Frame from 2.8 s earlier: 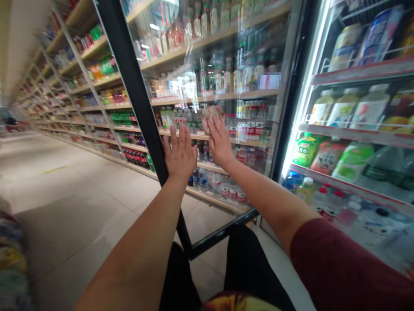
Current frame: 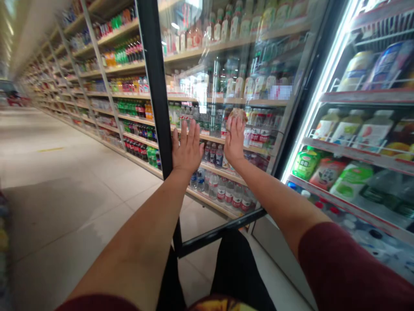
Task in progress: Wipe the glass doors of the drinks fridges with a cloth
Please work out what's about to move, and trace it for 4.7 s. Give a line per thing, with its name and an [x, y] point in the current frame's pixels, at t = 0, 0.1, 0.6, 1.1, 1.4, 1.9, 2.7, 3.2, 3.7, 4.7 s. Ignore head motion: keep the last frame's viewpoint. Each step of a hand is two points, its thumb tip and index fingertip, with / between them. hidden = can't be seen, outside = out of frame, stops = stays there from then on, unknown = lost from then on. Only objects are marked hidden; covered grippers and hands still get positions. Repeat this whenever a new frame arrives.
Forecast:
crumpled beige cloth: [237, 119] [232, 115] [217, 116] [221, 103] [243, 97] [254, 120] [247, 120] [221, 120] [211, 117] [213, 95]
right hand: [228, 134]/[232, 116] [223, 133]/[226, 115] [214, 133]/[211, 114] [220, 119]/[216, 100] [237, 112]/[238, 98] [245, 132]/[248, 119] [238, 135]/[241, 119] [220, 136]/[217, 117] [210, 133]/[203, 116] [215, 118]/[208, 98]

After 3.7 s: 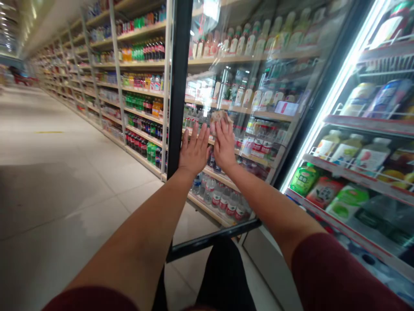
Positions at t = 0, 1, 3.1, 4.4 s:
crumpled beige cloth: [220, 122] [225, 102] [274, 114] [225, 110]
right hand: [217, 137]/[213, 120] [223, 124]/[220, 104] [262, 121]/[263, 110] [222, 130]/[219, 110]

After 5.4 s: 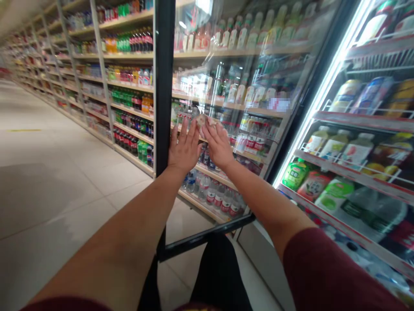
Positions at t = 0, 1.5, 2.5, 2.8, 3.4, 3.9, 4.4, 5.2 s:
crumpled beige cloth: [206, 126] [255, 120] [259, 126] [260, 128] [221, 120] [204, 122] [198, 126] [189, 122]
right hand: [210, 139]/[199, 124] [246, 129]/[250, 117] unknown

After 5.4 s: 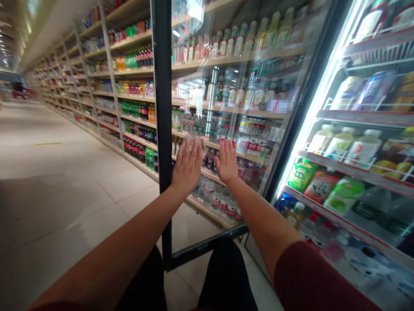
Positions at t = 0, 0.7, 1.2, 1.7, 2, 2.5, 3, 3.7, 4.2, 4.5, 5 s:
crumpled beige cloth: [194, 148] [188, 132] [188, 141] [189, 141] [194, 160] [196, 159] [194, 156] [199, 141] [202, 145] [208, 148] [209, 149]
left hand: [198, 159]/[203, 141] [195, 153]/[199, 134] [196, 156]/[200, 139] [194, 157]/[199, 138] [197, 172]/[205, 155] [198, 170]/[207, 153] [198, 170]/[207, 155] [200, 159]/[210, 144] [202, 160]/[214, 145] [204, 162]/[214, 146] [196, 157]/[200, 135]
right hand: [215, 156]/[219, 143] [215, 157]/[219, 142] [215, 156]/[220, 143] [215, 156]/[220, 143] [215, 157]/[220, 143] [216, 157]/[220, 143] [216, 158]/[220, 143] [217, 158]/[221, 143] [217, 158]/[220, 144] [213, 164]/[216, 145] [199, 163]/[202, 148]

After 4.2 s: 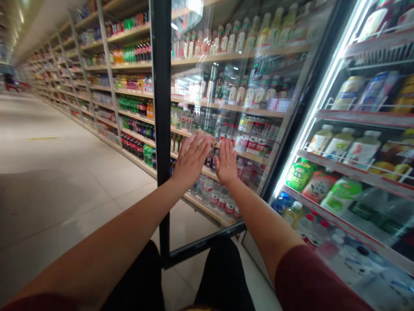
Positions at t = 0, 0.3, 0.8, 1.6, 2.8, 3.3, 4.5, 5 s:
crumpled beige cloth: [201, 143] [207, 147] [208, 148] [221, 127] [241, 146] [251, 144] hidden [258, 130]
left hand: [201, 159]/[214, 144] [203, 161]/[214, 145] [194, 156]/[199, 133] stops
right hand: [216, 157]/[220, 142] [212, 163]/[215, 143] [198, 162]/[201, 146] [209, 143]/[210, 126] [231, 151]/[238, 138] [241, 148]/[249, 137] unknown

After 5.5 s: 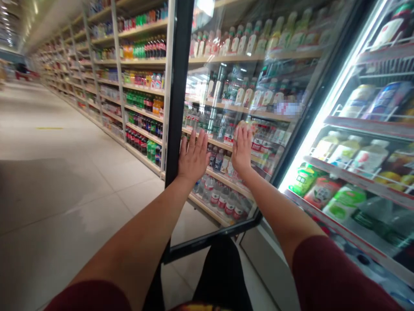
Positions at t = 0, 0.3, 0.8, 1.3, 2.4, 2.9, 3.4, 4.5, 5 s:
crumpled beige cloth: [245, 132] [238, 119] [224, 114] [217, 118] [250, 119] [255, 126] [259, 129] [280, 145] [276, 140]
right hand: [236, 144]/[237, 129] [226, 134]/[227, 118] [215, 136]/[211, 122] [210, 129]/[205, 112] [238, 127]/[243, 112] [243, 131]/[251, 118] [249, 135]/[257, 124] [274, 143]/[280, 138] [270, 139]/[275, 131]

